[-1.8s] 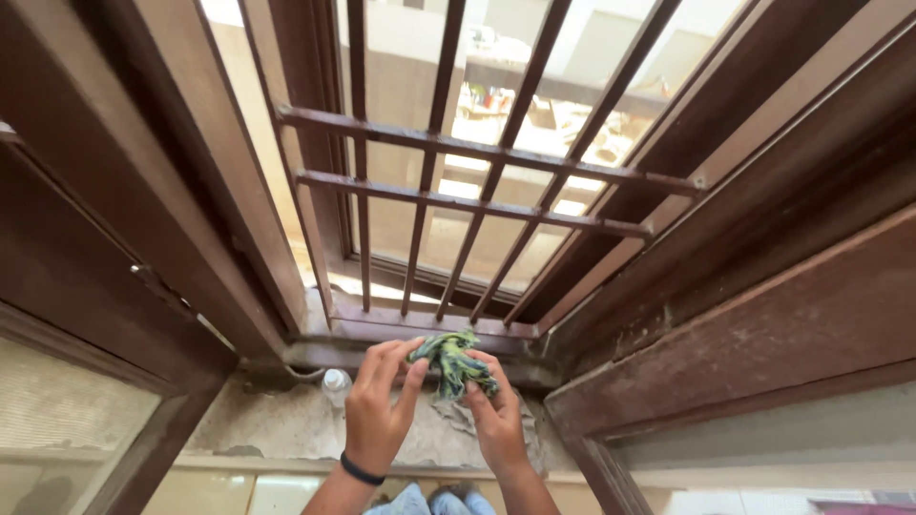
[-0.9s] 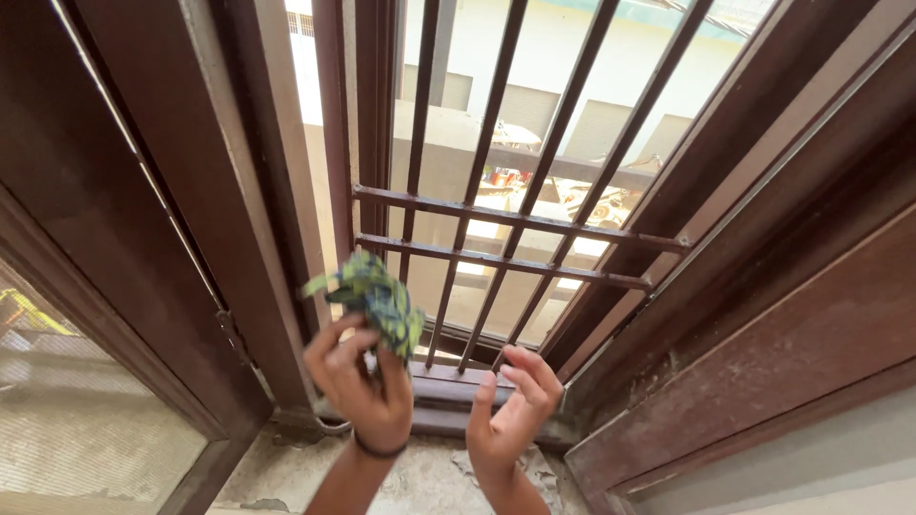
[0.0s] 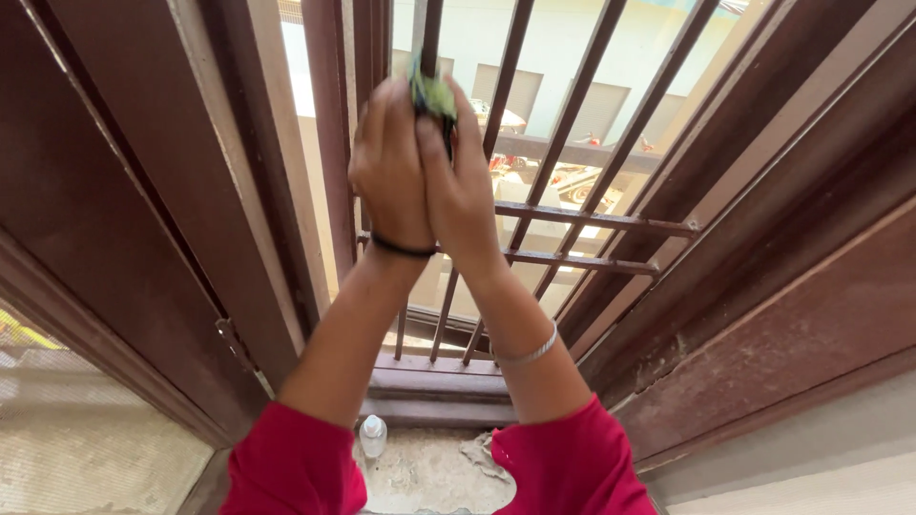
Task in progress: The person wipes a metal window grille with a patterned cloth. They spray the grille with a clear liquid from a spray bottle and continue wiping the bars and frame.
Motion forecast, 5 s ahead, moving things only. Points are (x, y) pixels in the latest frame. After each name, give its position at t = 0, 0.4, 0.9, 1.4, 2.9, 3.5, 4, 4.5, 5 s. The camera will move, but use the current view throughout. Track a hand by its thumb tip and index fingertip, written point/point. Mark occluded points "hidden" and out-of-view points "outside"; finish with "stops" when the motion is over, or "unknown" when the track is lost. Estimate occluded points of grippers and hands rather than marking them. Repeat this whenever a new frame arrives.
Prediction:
green and blue patterned cloth: (432, 97) (438, 36) (425, 160) (396, 225) (418, 274) (391, 345) (545, 300) (532, 50) (465, 180)
left hand: (431, 105)/(405, 71) (441, 73)/(412, 39) (432, 184)/(413, 144) (425, 246)/(410, 220) (423, 283)/(404, 269) (417, 360)/(394, 346) (447, 287)/(430, 255) (447, 259)/(417, 222) (435, 257)/(416, 224)
right hand: (429, 121)/(440, 67) (449, 97)/(460, 54) (446, 213)/(437, 183) (434, 277)/(434, 255) (453, 374)/(458, 347) (452, 395)/(441, 374) (538, 332)/(555, 304) (503, 53)/(551, 27) (462, 149)/(498, 124)

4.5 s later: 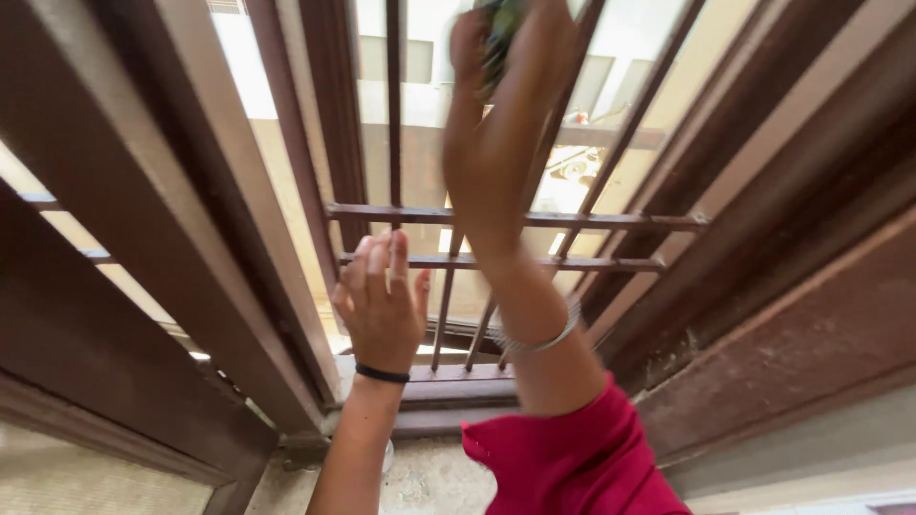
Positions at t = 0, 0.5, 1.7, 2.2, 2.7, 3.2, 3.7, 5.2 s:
green and blue patterned cloth: (498, 36) (440, 184) (478, 281) (452, 298) (443, 286) (437, 311) (433, 353) (536, 93)
left hand: (430, 267)/(393, 233) (417, 266)/(392, 234) (417, 260)/(393, 229) (414, 261)/(396, 228) (414, 260)/(397, 229) (409, 257)/(394, 227) stops
right hand: (465, 42)/(518, 8) (434, 151)/(471, 120) (477, 317)/(488, 286) (443, 312)/(456, 304) (442, 285)/(448, 258) (436, 317)/(438, 291) (439, 376)/(435, 348) (530, 114)/(540, 70)

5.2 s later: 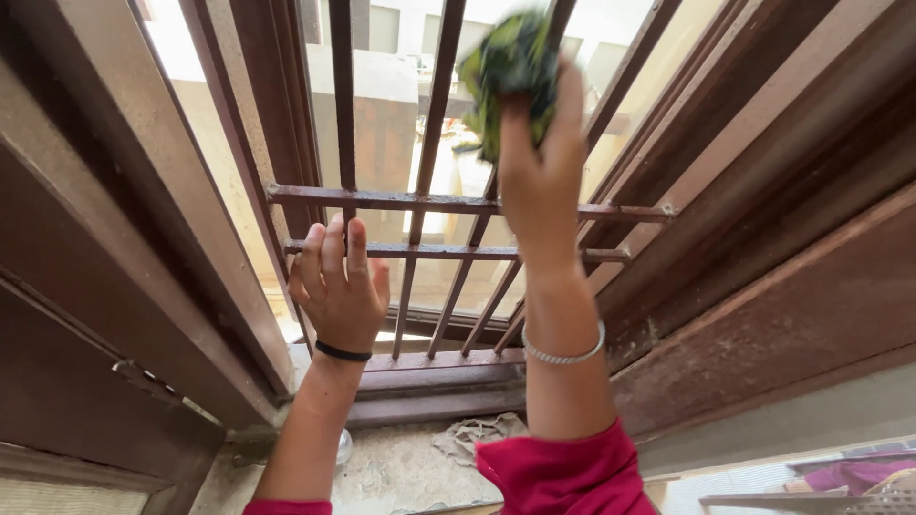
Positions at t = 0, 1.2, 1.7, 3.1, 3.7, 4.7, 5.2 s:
green and blue patterned cloth: (511, 79) (508, 306) (455, 297) (426, 357) (442, 400) (557, 153) (534, 230)
right hand: (504, 101)/(515, 53) (485, 325)/(513, 288) (443, 298)/(471, 271) (443, 372)/(446, 334) (475, 422)/(455, 405) (563, 140)/(587, 104) (526, 226)/(583, 182)

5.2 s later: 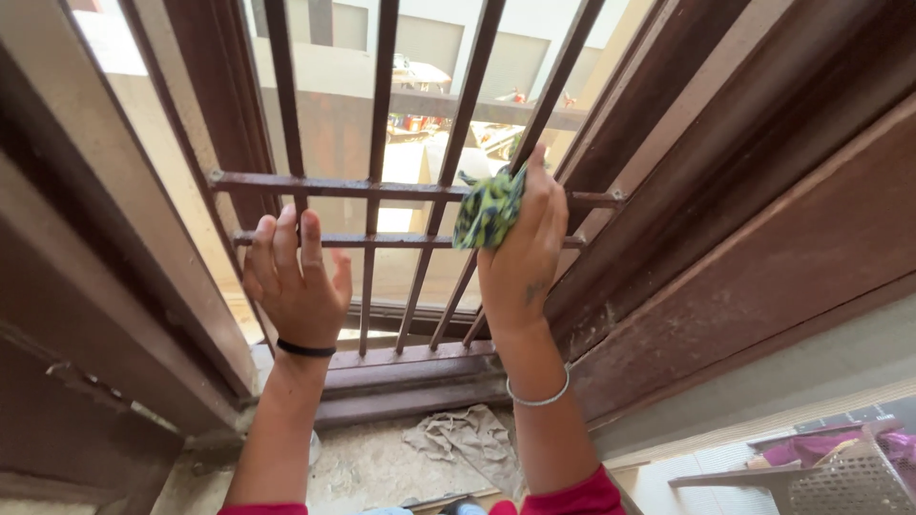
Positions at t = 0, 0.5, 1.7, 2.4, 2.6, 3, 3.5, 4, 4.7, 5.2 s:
green and blue patterned cloth: (490, 209) (523, 251) (563, 296) (600, 165) (605, 251) (505, 270) (477, 246) (445, 322) (492, 334) (492, 234)
left hand: (333, 245)/(309, 215) (332, 246)/(311, 217) (336, 243)/(314, 224) (339, 239)/(314, 221) (337, 240)/(312, 221) (337, 243)/(307, 222) (336, 244)/(309, 221) (337, 249)/(319, 222) (326, 249)/(313, 221) (311, 251)/(309, 215)
right hand: (482, 206)/(533, 157) (517, 254)/(532, 233) (575, 315)/(595, 303) (613, 185)/(615, 166) (591, 264)/(633, 234) (473, 310)/(495, 268) (470, 263)/(495, 234) (440, 333)/(455, 313) (483, 354)/(500, 330) (500, 262)/(494, 233)

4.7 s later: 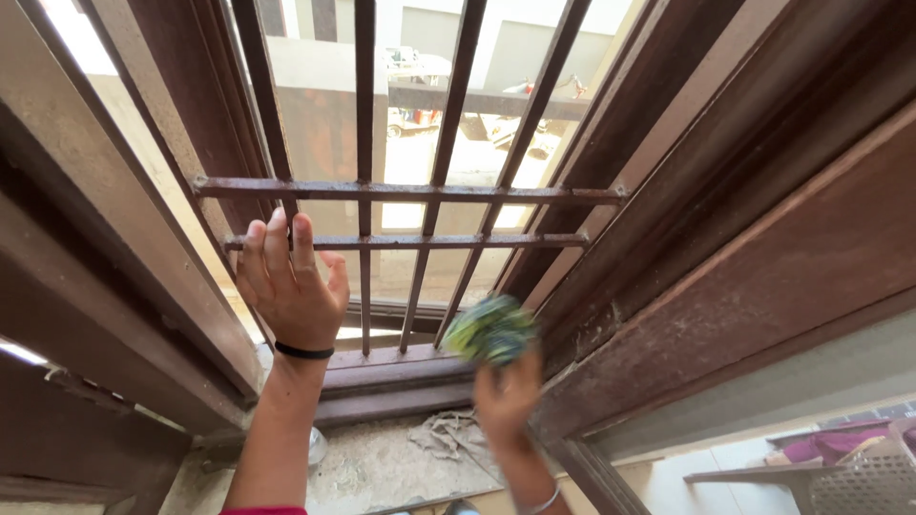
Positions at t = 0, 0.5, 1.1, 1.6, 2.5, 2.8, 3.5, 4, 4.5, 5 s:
green and blue patterned cloth: (490, 332) (484, 230) (479, 305) (705, 43) (605, 203) (580, 282) (530, 296) (545, 271) (508, 317) (485, 364)
left hand: (318, 249)/(300, 220) (301, 251)/(295, 215) (461, 349)/(465, 310) (655, 104)/(659, 52) (566, 249)/(594, 201) (558, 302)/(583, 269) (516, 301)/(502, 265) (524, 264)/(518, 244) (477, 323)/(474, 287) (468, 373)/(472, 336)
right hand: (481, 352)/(498, 327) (494, 259)/(486, 229) (487, 338)/(480, 312) (470, 307)/(505, 282) (460, 313)/(460, 294) (459, 331)/(461, 309) (467, 350)/(469, 324) (451, 358)/(469, 329) (471, 362)/(487, 339) (482, 379)/(485, 364)

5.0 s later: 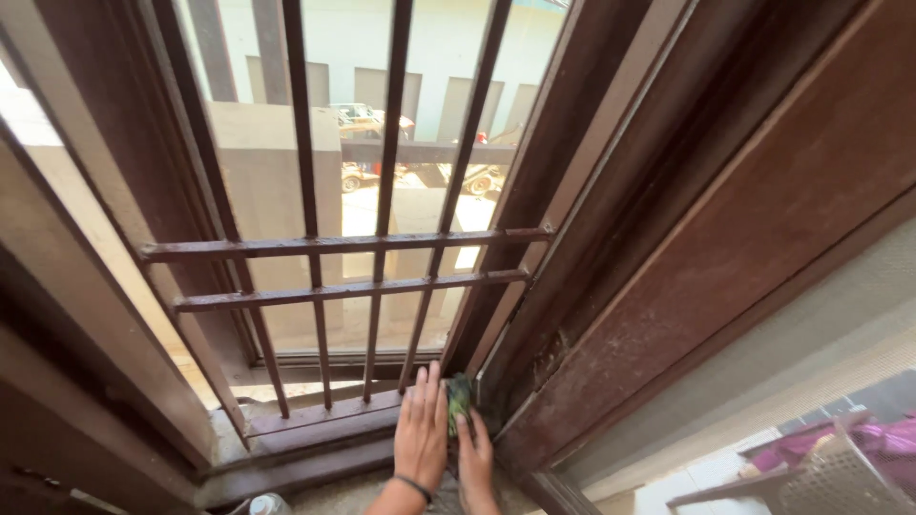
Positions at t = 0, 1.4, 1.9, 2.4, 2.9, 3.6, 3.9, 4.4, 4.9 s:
green and blue patterned cloth: (459, 403) (291, 333) (330, 290) (403, 279) (452, 276) (473, 287) (284, 284) (206, 72) (237, 213)
left hand: (442, 414)/(442, 376) (303, 356)/(287, 326) (356, 323)/(336, 309) (419, 301)/(406, 286) (456, 299)/(451, 277) (486, 316)/(483, 293) (309, 310)/(272, 296) (211, 63)/(149, 53) (240, 172)/(186, 150)
right hand: (459, 419)/(462, 404) (394, 277)/(405, 234) (443, 274)/(453, 234) (512, 267)/(529, 234) (519, 265)/(527, 233) (516, 274)/(526, 234) (497, 273)/(521, 230) (503, 284)/(516, 234) (510, 292)/(517, 234)

